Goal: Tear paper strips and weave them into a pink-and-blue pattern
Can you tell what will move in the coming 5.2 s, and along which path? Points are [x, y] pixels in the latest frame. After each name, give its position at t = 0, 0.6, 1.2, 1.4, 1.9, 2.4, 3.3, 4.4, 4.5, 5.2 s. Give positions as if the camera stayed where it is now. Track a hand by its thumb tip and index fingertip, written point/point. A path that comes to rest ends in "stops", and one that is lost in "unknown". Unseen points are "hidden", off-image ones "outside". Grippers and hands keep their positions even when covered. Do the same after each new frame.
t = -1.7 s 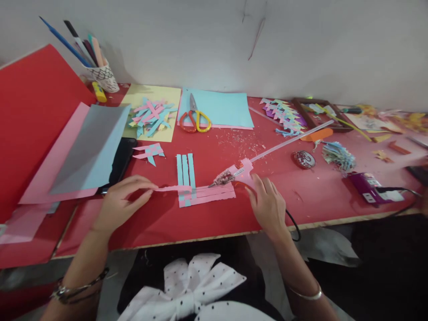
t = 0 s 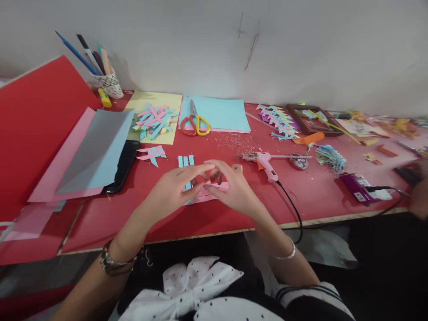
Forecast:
pink hot glue gun: [262, 161] [262, 161] [262, 161] [262, 161] [262, 161] [262, 161] [262, 161] [228, 146] stops
left hand: [201, 182]/[210, 173] [185, 193]/[191, 190] [179, 196]/[186, 191] [180, 196]/[187, 192] [180, 196]/[186, 194] stops
right hand: [207, 185]/[203, 168] [227, 181]/[222, 183] [244, 183]/[237, 184] [226, 191]/[223, 182] [227, 195]/[231, 184] [218, 194]/[220, 187] [241, 185]/[240, 178] [238, 153]/[235, 150] [236, 153]/[234, 151] [269, 151]/[262, 149]

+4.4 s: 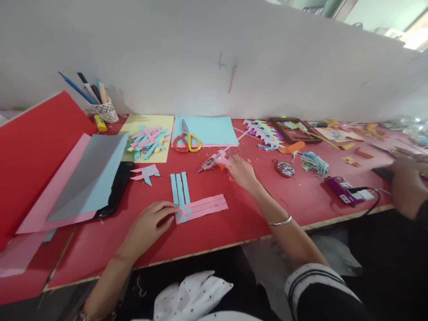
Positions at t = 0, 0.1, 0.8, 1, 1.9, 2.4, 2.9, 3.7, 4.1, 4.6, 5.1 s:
pink hot glue gun: [218, 160] [217, 161] [218, 162] [218, 162] [218, 162] [218, 162] [218, 162] [218, 162] [218, 162] [220, 161] [228, 153]
woven pink and blue paper strips: [187, 208] [186, 208] [186, 208] [186, 208] [186, 208] [186, 208] [186, 208] [183, 213] [173, 208] stops
small round patterned metal dish: [285, 169] [285, 169] [285, 169] [285, 169] [277, 162] [273, 159] stops
left hand: [170, 215]/[178, 214] [171, 215]/[178, 214] [172, 214]/[178, 213] [172, 213]/[178, 213] [172, 214]/[178, 214] [172, 214]/[178, 214] [174, 213]/[172, 203] [172, 213]/[169, 203] [163, 207]/[157, 193] [184, 195]/[184, 189] [182, 190]/[183, 191]
right hand: [228, 166]/[226, 163] [226, 167]/[225, 165] [258, 162]/[251, 160] [259, 163]/[251, 162] unknown

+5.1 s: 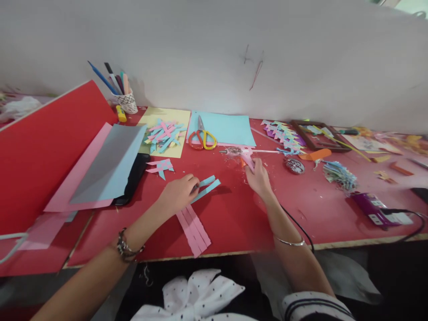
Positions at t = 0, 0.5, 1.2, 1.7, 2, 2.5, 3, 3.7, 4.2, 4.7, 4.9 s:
pink hot glue gun: [245, 154] [244, 155] [250, 154] [251, 153] [251, 154] [237, 156] [212, 176] [200, 181] [201, 180] stops
woven pink and blue paper strips: [187, 205] [186, 206] [186, 205] [185, 206] [185, 205] [183, 201] [177, 205] [171, 209] [173, 206] stops
left hand: [195, 188]/[195, 189] [198, 192]/[194, 190] [206, 183]/[216, 181] [210, 181]/[209, 182] [205, 179]/[205, 182] [157, 189]/[162, 192] [134, 198]/[140, 206] [140, 204]/[141, 207] stops
right hand: [247, 167]/[248, 165] [246, 167]/[246, 165] [251, 167]/[251, 164] [251, 166]/[252, 161] [249, 167]/[252, 159] [236, 174]/[241, 159] [212, 191]/[217, 177] [205, 195]/[207, 181] [206, 194]/[208, 180] [207, 192]/[207, 180] [210, 191]/[209, 180]

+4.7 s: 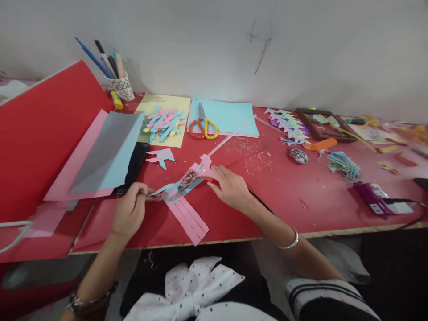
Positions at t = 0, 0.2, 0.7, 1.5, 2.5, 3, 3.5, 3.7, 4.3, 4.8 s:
pink hot glue gun: [203, 170] [205, 169] [216, 164] [232, 156] [268, 156] stops
woven pink and blue paper strips: [175, 195] [176, 195] [176, 195] [176, 194] [179, 198] [181, 194] [186, 195] [190, 193] stops
left hand: [144, 194]/[143, 194] [143, 194]/[143, 194] [143, 194]/[142, 193] [144, 194]/[142, 193] [171, 185]/[176, 172] [174, 195]/[176, 187] [183, 197]/[184, 188] [176, 185]/[182, 180] [190, 184]/[191, 182] [197, 188]/[196, 180]
right hand: [209, 182]/[209, 169] [213, 181]/[211, 170] [224, 175]/[222, 166] [239, 168]/[236, 159] [219, 165]/[216, 154] [215, 177]/[206, 173] [221, 171]/[213, 168] [232, 165]/[225, 161] [233, 167]/[228, 166] [216, 179]/[217, 170]

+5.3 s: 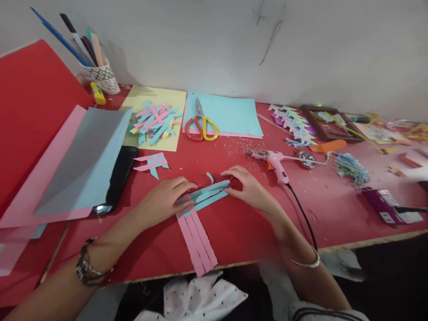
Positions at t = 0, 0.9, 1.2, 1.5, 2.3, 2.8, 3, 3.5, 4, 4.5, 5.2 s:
woven pink and blue paper strips: [189, 205] [190, 205] [190, 204] [189, 205] [190, 205] [189, 205] [189, 207] [187, 208] [182, 199] [192, 150] [197, 195]
left hand: [192, 198]/[196, 190] [184, 197]/[189, 202] [185, 197]/[189, 203] [184, 198]/[189, 202] [182, 196]/[189, 202] [182, 197]/[189, 202] [184, 195]/[189, 194] [188, 210]/[181, 203] [182, 196]/[178, 190] [192, 158]/[192, 157] [192, 229]/[199, 205]
right hand: [224, 189]/[221, 179] [211, 203]/[200, 201] [214, 198]/[205, 198] [220, 194]/[211, 195] [230, 191]/[221, 191] [233, 186]/[227, 187] [241, 179]/[231, 178] [240, 180]/[229, 179] [242, 180]/[230, 179] [251, 177]/[239, 177] [225, 211]/[220, 200]

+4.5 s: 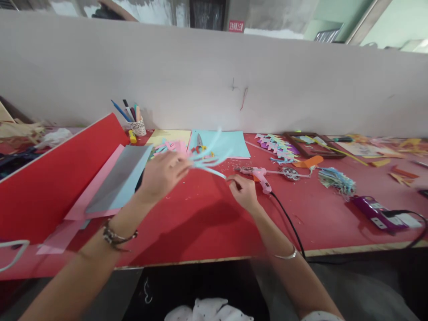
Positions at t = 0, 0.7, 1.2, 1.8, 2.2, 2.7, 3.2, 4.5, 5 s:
woven pink and blue paper strips: [187, 160] [195, 200] [195, 201] [199, 201] [199, 201] [198, 202] [197, 203] stops
left hand: [187, 163]/[188, 165] [190, 227]/[197, 208] [195, 219]/[197, 209] [204, 214]/[202, 208] [202, 211]/[202, 211] [206, 214]/[201, 210] [203, 211]/[198, 212] [184, 206]/[185, 216] [185, 207]/[186, 215]
right hand: [233, 182]/[225, 184] [217, 213]/[213, 205] [220, 204]/[215, 205] [219, 198]/[217, 199] [223, 206]/[220, 204] [224, 202]/[219, 204] [209, 199]/[213, 206] unknown

